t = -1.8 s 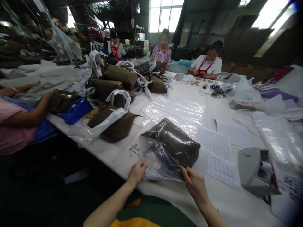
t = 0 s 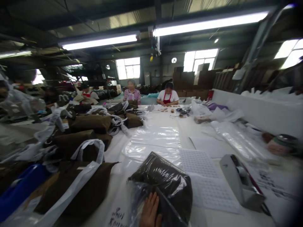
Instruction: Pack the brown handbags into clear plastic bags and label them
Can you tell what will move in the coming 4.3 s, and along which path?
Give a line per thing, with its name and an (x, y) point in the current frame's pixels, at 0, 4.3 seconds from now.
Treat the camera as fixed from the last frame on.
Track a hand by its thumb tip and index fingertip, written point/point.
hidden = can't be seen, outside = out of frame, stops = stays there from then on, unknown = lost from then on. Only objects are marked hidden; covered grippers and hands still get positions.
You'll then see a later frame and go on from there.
brown handbag wrapped in clear plastic: (162, 188) (160, 197)

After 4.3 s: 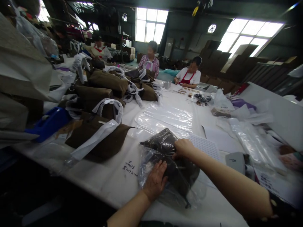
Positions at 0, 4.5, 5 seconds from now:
brown handbag with white-wrapped handles: (98, 137) (170, 195) (169, 178)
right hand: (175, 156)/(179, 148) (208, 192)/(201, 176) (195, 176)/(194, 163)

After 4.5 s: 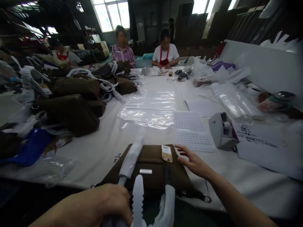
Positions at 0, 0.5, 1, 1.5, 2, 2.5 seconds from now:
brown handbag with white-wrapped handles: (151, 170) (154, 155) (156, 161) stops
right hand: (179, 157)/(176, 146) (169, 148)/(172, 137) (173, 161)/(180, 144) (157, 152)/(155, 139) (156, 150)/(156, 136) (156, 150)/(155, 136)

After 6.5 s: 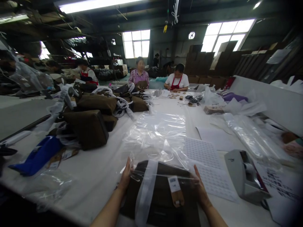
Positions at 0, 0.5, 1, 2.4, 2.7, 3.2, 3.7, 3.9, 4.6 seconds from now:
brown handbag with white-wrapped handles: (161, 192) (161, 192) (168, 221) (169, 177) (163, 176) (163, 166) stops
clear plastic bag: hidden hidden (167, 220) (166, 171) (159, 167) (160, 154) (160, 153) (160, 153) (161, 146)

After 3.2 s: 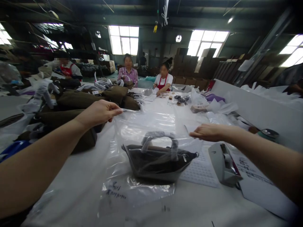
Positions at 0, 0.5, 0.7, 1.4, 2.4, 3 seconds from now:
brown handbag with white-wrapped handles: (159, 163) (159, 162) (159, 162) (159, 162) (167, 155) (171, 160)
clear plastic bag: (156, 151) (156, 150) (156, 150) (157, 143) (173, 152) (174, 158)
left hand: (124, 112)/(121, 114) (93, 103)/(98, 96) (117, 132)/(122, 124) (135, 118)/(133, 111) (168, 121)/(165, 125) (175, 144)/(173, 145)
right hand: (188, 135)/(199, 142) (236, 144)/(228, 128) (202, 140)/(196, 132) (193, 125)/(191, 127) (209, 162)/(206, 161) (248, 177)/(220, 161)

